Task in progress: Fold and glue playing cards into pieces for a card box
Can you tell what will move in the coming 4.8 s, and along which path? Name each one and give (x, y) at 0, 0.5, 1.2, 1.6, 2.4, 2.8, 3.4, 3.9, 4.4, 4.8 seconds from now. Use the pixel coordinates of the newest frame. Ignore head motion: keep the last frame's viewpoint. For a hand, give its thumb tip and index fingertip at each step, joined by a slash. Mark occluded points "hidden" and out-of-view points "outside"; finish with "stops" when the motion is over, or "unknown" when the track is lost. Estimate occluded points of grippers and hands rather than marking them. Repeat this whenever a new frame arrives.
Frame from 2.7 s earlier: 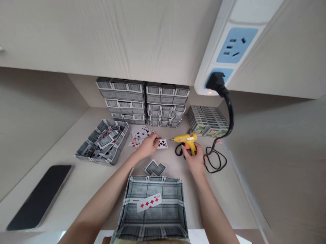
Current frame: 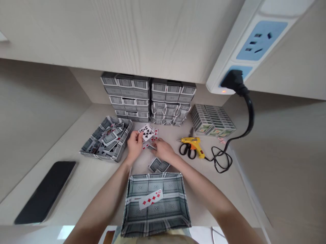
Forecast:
black clubs playing card: (147, 132) (149, 135) (158, 146) (159, 149) (160, 152) (159, 155) (159, 155) (156, 152) (127, 132) hidden
small grey-backed card strip: (152, 147) (162, 143) (166, 145) (165, 147) (164, 150) (166, 151) (165, 150) (162, 145) (131, 122) hidden
left hand: (142, 134)/(141, 137) (145, 135)/(143, 139) (153, 143)/(152, 144) (155, 144)/(155, 146) (156, 143)/(159, 147) (162, 152)/(162, 152) (163, 150)/(161, 153) (159, 146)/(157, 150) (125, 128)/(124, 131) (114, 137)/(111, 141)
right hand: (152, 152)/(153, 148) (163, 146)/(163, 148) (170, 145)/(169, 145) (169, 146)/(169, 147) (168, 147)/(168, 148) (166, 149)/(165, 150) (165, 148)/(164, 149) (166, 147)/(165, 145) (168, 150)/(166, 151) (174, 147)/(172, 148)

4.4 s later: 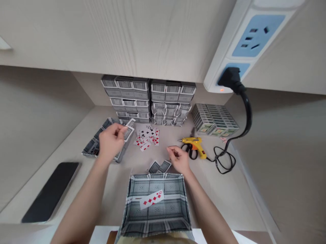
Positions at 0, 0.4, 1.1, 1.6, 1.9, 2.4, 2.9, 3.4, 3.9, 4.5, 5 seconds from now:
yellow hot glue gun: (195, 143) (195, 143) (193, 141) (195, 142) (195, 142) (194, 140) (186, 142) (186, 143) (188, 142) (196, 141) (196, 143)
black spades playing card: (154, 167) (154, 167) (154, 167) (161, 148) (161, 145) (161, 135) (165, 140) (166, 141) (164, 140) (161, 138) (147, 131)
left hand: (125, 129)/(125, 132) (116, 138)/(112, 142) (160, 150)/(157, 148) (162, 144)/(159, 146) (159, 138)/(155, 143) (155, 133)/(157, 135) (161, 140)/(158, 139) (161, 140)/(157, 139) (160, 139)/(155, 139) (156, 138)/(154, 136) (142, 133)/(140, 132)
right hand: (169, 150)/(167, 151) (175, 148)/(173, 149) (197, 141)/(194, 149) (191, 147)/(201, 147) (192, 148)/(197, 147) (187, 145)/(192, 146) (184, 147)/(187, 145) (185, 148)/(187, 144) (188, 147)/(189, 144) (193, 147)/(200, 145) (176, 144)/(176, 142)

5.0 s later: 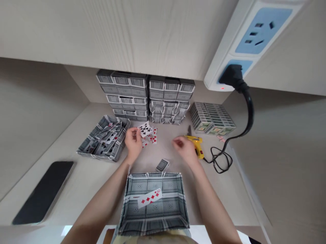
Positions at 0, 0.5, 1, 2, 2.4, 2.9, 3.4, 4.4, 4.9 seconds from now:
black spades playing card: (145, 129) (146, 130) (147, 132) (157, 143) (158, 145) (156, 149) (158, 154) (159, 151) (160, 152)
small red diamond card strip: (154, 140) (153, 139) (159, 140) (164, 143) (164, 144) (164, 145) (164, 146) (163, 139) (162, 140)
left hand: (139, 131)/(137, 130) (140, 131)/(139, 130) (143, 132)/(142, 131) (153, 138)/(152, 138) (151, 136)/(156, 139) (159, 144)/(160, 143) (162, 149)/(159, 153) stops
right hand: (174, 142)/(174, 141) (151, 142)/(155, 143) (160, 146)/(161, 147) (166, 143)/(167, 145) (166, 143)/(167, 146) (164, 144)/(165, 149) stops

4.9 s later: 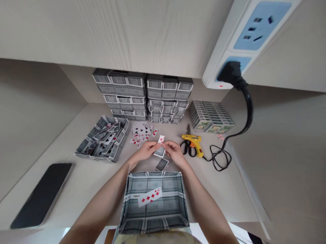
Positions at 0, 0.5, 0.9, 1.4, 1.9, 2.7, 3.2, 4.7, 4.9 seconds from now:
yellow hot glue gun: (194, 140) (194, 140) (194, 140) (194, 140) (194, 140) (194, 140) (194, 140) (186, 135) (180, 136)
black spades playing card: (159, 151) (159, 151) (160, 150) (161, 142) (106, 134) (102, 138) stops
court playing card: (162, 165) (162, 165) (162, 165) (162, 165) (162, 165) (162, 165) (164, 156) (159, 139) (160, 141)
small red diamond card strip: (161, 140) (161, 139) (162, 139) (164, 132) (105, 124) (105, 129) stops
left hand: (161, 146)/(156, 152) (161, 144)/(158, 150) (161, 145)/(158, 151) (160, 139)/(156, 147) (107, 134)/(100, 141) (156, 160)/(160, 154) (161, 155)/(158, 154) (154, 142)/(152, 142) (155, 143)/(153, 144)
right hand: (163, 145)/(163, 149) (163, 145)/(163, 150) (163, 144)/(163, 149) (167, 142)/(165, 146) (165, 144)/(164, 149) (163, 151)/(166, 147) (161, 151)/(165, 151) (185, 139)/(191, 137) (178, 141)/(185, 138)

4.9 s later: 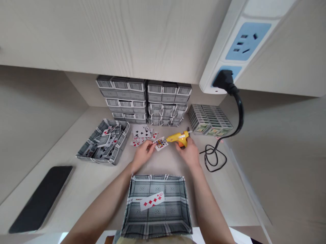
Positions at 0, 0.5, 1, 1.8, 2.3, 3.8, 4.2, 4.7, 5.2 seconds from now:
yellow hot glue gun: (179, 138) (178, 138) (185, 136) (194, 143) stops
court playing card: (160, 144) (161, 144) (160, 144) (143, 134) (140, 133) (157, 146) (158, 148) (158, 151) (156, 155)
small red heart card strip: (155, 136) (155, 136) (155, 136) (155, 136) (154, 137) (164, 145) (164, 146) (164, 147) (163, 151)
left hand: (155, 146)/(154, 147) (155, 146)/(154, 147) (155, 146)/(153, 148) (139, 140)/(137, 140) (136, 138)/(135, 139) (152, 144)/(152, 144) (153, 145)/(153, 145) (154, 143)/(156, 145) (160, 149)/(158, 152)
right hand: (177, 144)/(184, 141) (180, 144)/(182, 141) (186, 143)/(188, 141) (166, 146)/(164, 143) (153, 141)/(154, 132) (167, 145)/(170, 144) (168, 146)/(170, 145) (166, 146)/(168, 146) (164, 147)/(166, 147)

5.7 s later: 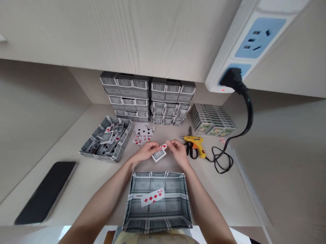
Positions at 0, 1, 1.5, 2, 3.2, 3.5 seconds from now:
left hand: (162, 149)/(158, 153) (161, 147)/(160, 152) (162, 148)/(157, 154) (161, 146)/(159, 151) (159, 144)/(158, 147) (157, 144)/(155, 146)
right hand: (167, 143)/(167, 146) (164, 147)/(166, 153) (164, 146)/(166, 156) (165, 145)/(166, 153) (161, 149)/(161, 153) (162, 147)/(162, 152)

